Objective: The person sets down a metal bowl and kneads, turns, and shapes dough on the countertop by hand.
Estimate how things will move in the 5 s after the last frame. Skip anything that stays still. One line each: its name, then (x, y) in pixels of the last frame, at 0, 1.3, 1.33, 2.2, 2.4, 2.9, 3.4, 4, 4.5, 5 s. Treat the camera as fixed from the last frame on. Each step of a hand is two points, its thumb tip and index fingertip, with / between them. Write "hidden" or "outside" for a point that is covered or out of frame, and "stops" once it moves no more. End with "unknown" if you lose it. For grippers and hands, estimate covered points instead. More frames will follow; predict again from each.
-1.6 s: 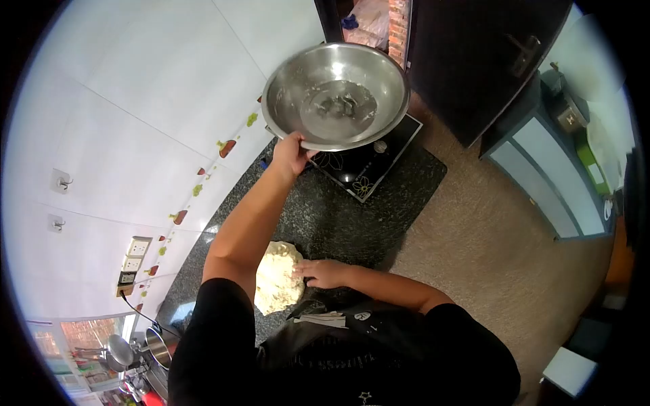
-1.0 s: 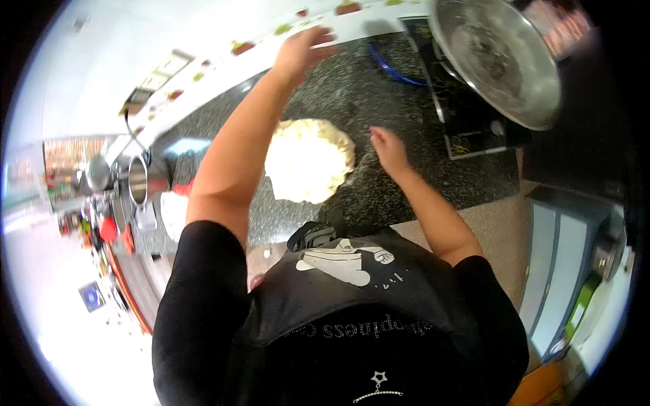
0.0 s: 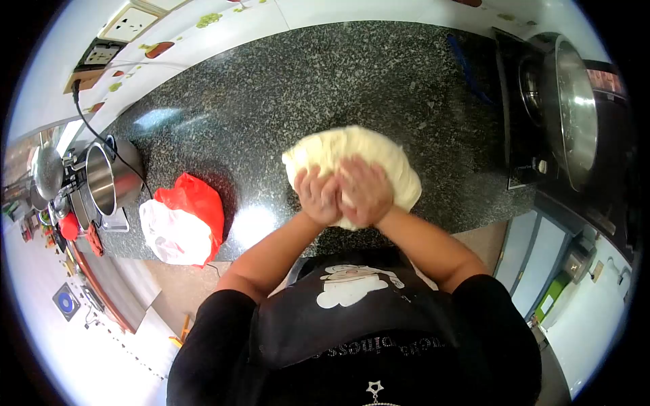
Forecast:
pale dough lump: (351, 173) (364, 163) (362, 159) (372, 216) (370, 206) (363, 171) (368, 166) (370, 218) (361, 163) (369, 193)
left hand: (339, 186)/(336, 178) (369, 174)/(363, 152) (363, 164)/(356, 141) (361, 211)/(356, 206) (373, 227)/(368, 216) (259, 132)/(310, 130) (284, 158)/(275, 137) (386, 241)/(367, 213) (359, 148)/(351, 124) (338, 168)/(345, 164)
right hand: (341, 200)/(338, 171) (368, 182)/(364, 169) (363, 171)/(357, 158) (393, 217)/(385, 206) (377, 228)/(377, 216) (377, 130)/(364, 123) (433, 109)/(430, 103) (383, 230)/(388, 233) (363, 130)/(370, 128) (371, 158)/(364, 156)

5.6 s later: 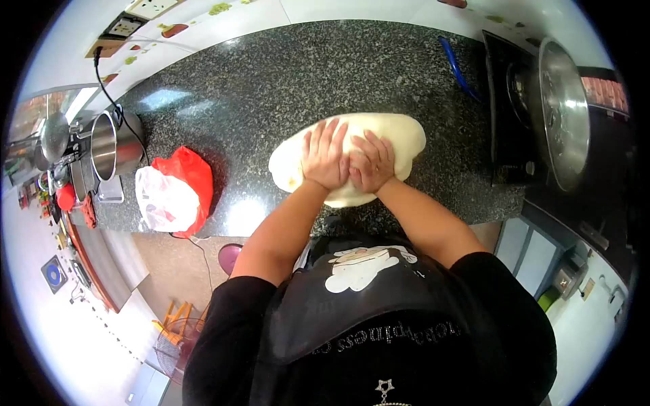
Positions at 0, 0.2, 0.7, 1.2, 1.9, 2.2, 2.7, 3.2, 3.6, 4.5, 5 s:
pale dough lump: (347, 155) (348, 155) (355, 173) (354, 169) (347, 168) (345, 161) (347, 153) (347, 143) (353, 188) (350, 155) (348, 168)
left hand: (347, 154)/(343, 123) (338, 143)/(336, 117) (375, 217)/(368, 209) (364, 196)/(357, 191) (282, 179)/(285, 162) (282, 138)/(271, 121) (336, 145)/(313, 120) (286, 94)/(275, 84) (344, 187)/(339, 175) (324, 103)/(321, 104) (335, 171)/(332, 151)
right hand: (351, 165)/(352, 155) (344, 157)/(346, 140) (361, 201)/(351, 181) (371, 195)/(358, 176) (404, 137)/(386, 122) (394, 112)/(382, 101) (344, 144)/(355, 121) (353, 78)/(362, 59) (347, 179)/(351, 170) (339, 93)/(349, 102) (337, 177)/(336, 156)

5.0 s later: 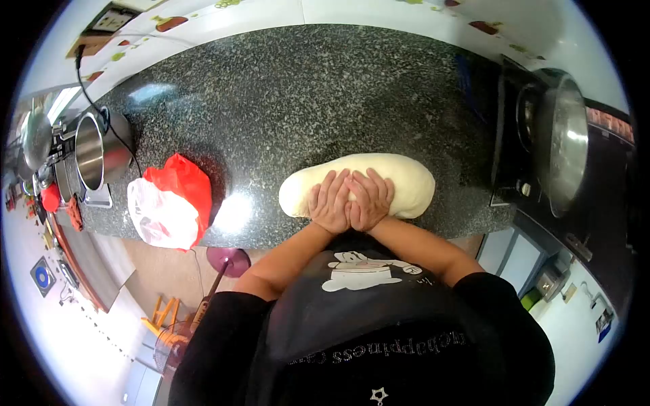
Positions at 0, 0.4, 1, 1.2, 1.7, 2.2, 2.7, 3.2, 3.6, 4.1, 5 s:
pale dough lump: (357, 186) (353, 138) (354, 195) (354, 195) (351, 146) (354, 155) (361, 188) (365, 151) (366, 159) (364, 166) (365, 200)
left hand: (349, 194)/(346, 172) (339, 89)/(328, 75) (349, 182)/(339, 168) (345, 198)/(340, 177) (336, 98)/(324, 81) (275, 112)/(263, 91) (358, 207)/(353, 179) (368, 123)/(357, 99) (354, 117)/(353, 106) (359, 169)/(358, 156) (362, 201)/(358, 182)
right hand: (350, 199)/(350, 178) (351, 92)/(352, 84) (351, 185)/(355, 169) (348, 196)/(350, 173) (351, 98)/(369, 76) (435, 132)/(435, 111) (363, 202)/(363, 178) (381, 111)/(378, 88) (373, 106)/(370, 95) (362, 159)/(365, 151) (367, 196)/(370, 178)

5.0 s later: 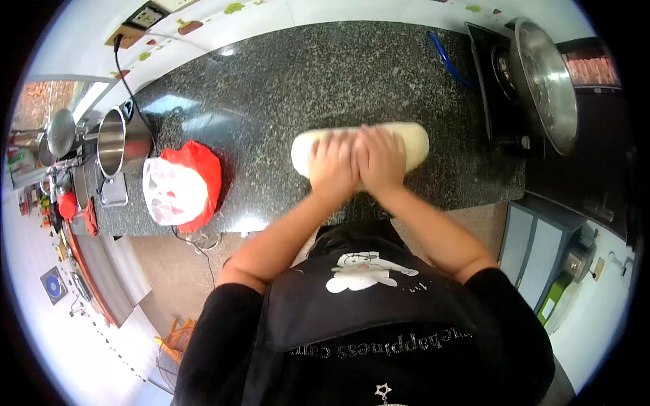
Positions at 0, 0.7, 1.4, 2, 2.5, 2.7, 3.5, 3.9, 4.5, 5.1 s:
pale dough lump: (360, 151) (350, 103) (345, 126) (345, 150) (318, 113) (318, 90) (336, 151) (321, 108) (327, 142) (332, 112)
left hand: (356, 151)/(350, 135) (332, 83)/(328, 67) (333, 165)/(312, 154) (352, 100)/(341, 104) (315, 120)/(309, 100) (296, 74)/(288, 57) (330, 146)/(325, 126) (308, 99)/(304, 82) (301, 108)/(309, 104) (330, 100)/(324, 82)
right hand: (360, 145)/(361, 132) (339, 71)/(343, 55) (344, 81)/(328, 78) (365, 77)/(359, 79) (313, 108)/(309, 90) (304, 61)/(297, 48) (339, 143)/(338, 127) (314, 99)/(312, 83) (330, 107)/(345, 112) (335, 85)/(336, 78)

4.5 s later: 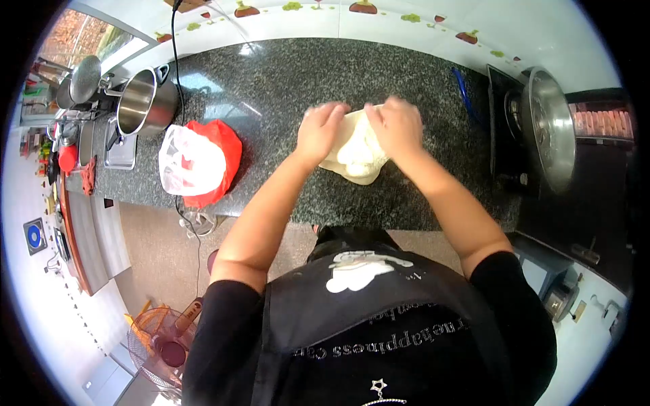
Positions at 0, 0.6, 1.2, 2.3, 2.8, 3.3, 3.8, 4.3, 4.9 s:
pale dough lump: (356, 144) (362, 128) (363, 138) (360, 104) (372, 160) (374, 141) (379, 141) (375, 137) (379, 158)
left hand: (341, 109)/(346, 108) (362, 110)/(359, 93) (362, 86)/(358, 93) (353, 64)/(346, 55) (373, 151)/(370, 133) (375, 146)/(374, 121) (359, 132)/(352, 108) (331, 105)/(340, 107) (372, 166)/(360, 139)
right hand: (367, 114)/(377, 122) (369, 98)/(370, 92) (372, 93)/(382, 101) (366, 63)/(371, 57) (377, 147)/(379, 137) (380, 139)/(377, 124) (419, 110)/(423, 90) (411, 102)/(402, 114) (377, 156)/(372, 137)

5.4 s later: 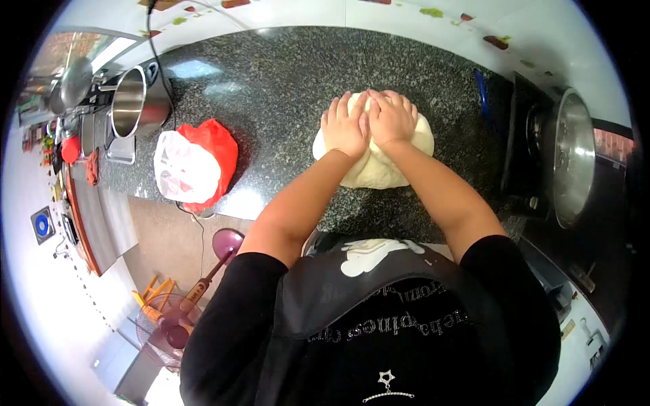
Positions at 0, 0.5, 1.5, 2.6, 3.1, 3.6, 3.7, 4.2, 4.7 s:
pale dough lump: (373, 142) (373, 161) (372, 147) (373, 148) (373, 148) (366, 149) (364, 152) (360, 131) (360, 139)
left hand: (364, 118)/(363, 96) (364, 117)/(374, 125) (373, 126)/(374, 113) (299, 190)/(305, 176) (289, 170)/(290, 159) (332, 126)/(324, 110) (343, 160)/(325, 130) (333, 112)/(314, 87) (334, 79)/(331, 65)
right hand: (372, 104)/(371, 92) (390, 120)/(381, 119) (375, 124)/(377, 105) (406, 180)/(405, 187) (430, 169)/(429, 183) (408, 139)/(400, 117) (378, 170)/(395, 142) (341, 124)/(355, 102) (353, 72)/(351, 79)

